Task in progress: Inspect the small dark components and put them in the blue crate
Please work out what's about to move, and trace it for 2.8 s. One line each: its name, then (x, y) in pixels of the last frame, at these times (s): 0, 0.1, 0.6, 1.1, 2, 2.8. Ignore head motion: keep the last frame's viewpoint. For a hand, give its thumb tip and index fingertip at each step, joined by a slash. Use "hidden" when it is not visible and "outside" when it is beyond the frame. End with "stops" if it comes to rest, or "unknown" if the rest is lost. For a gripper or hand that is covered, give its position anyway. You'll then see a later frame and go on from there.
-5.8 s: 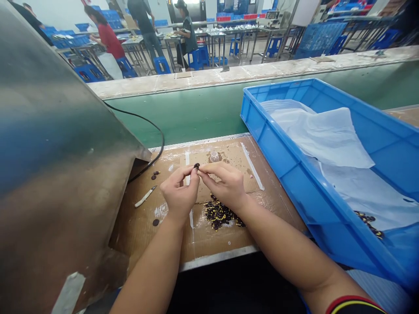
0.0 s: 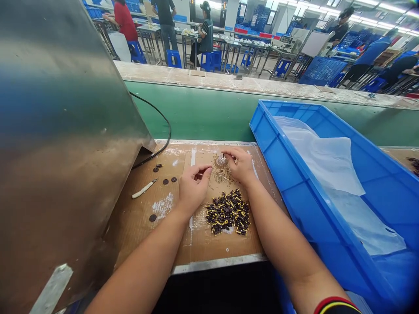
small black and yellow component: (224, 154) (223, 155) (222, 156) (223, 165) (217, 166) (213, 169)
left hand: (212, 170)/(212, 167) (212, 169)/(212, 167) (211, 170)/(212, 167) (212, 169)/(210, 164) (207, 167)/(204, 164) (204, 168)/(202, 166)
right hand: (226, 154)/(220, 153) (226, 154)/(219, 153) (225, 154)/(219, 154) (227, 163)/(225, 161) (222, 167)/(218, 164) (215, 174)/(213, 168)

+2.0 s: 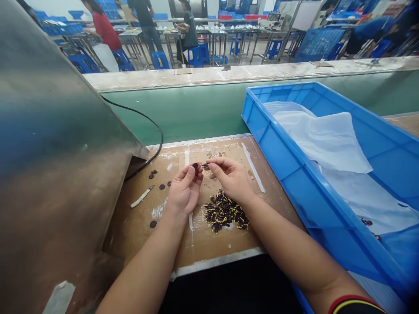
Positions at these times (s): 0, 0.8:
right hand: (209, 166)/(206, 163) (203, 174)/(201, 168)

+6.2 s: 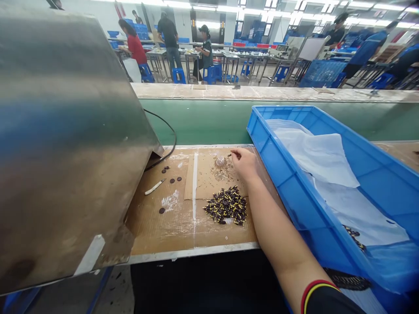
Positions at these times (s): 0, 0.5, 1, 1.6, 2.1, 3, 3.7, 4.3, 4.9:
small black and yellow component: (230, 154) (226, 163) (228, 155) (220, 156) (223, 154) (215, 164) (210, 161) (206, 165) (206, 166)
right hand: (233, 154)/(230, 152) (228, 167)/(224, 165) (230, 155)/(227, 152) (223, 155)/(219, 155) (225, 154)/(222, 153) (216, 162)/(217, 162) (213, 164)/(212, 161) (209, 169)/(207, 165) (208, 170)/(205, 166)

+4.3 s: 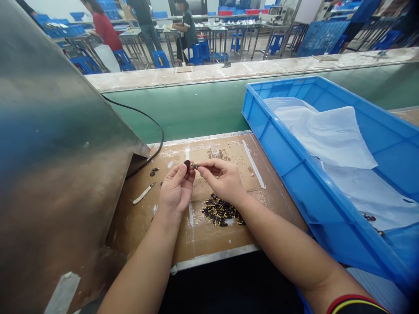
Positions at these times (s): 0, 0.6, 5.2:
right hand: (199, 170)/(197, 166) (199, 172)/(195, 167) (231, 193)/(230, 188)

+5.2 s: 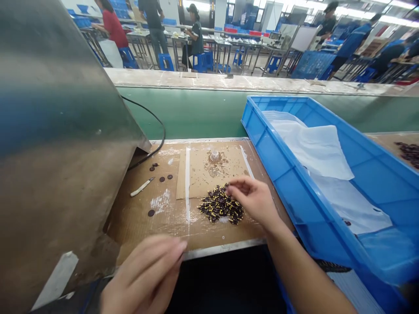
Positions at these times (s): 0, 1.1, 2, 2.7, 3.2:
small black and yellow component: (227, 186) (215, 152) (209, 160) (210, 161) (206, 158)
right hand: (229, 190)/(229, 186) (217, 150)/(213, 149) (210, 157)/(210, 157) (211, 158)/(212, 158) (208, 160)/(208, 158)

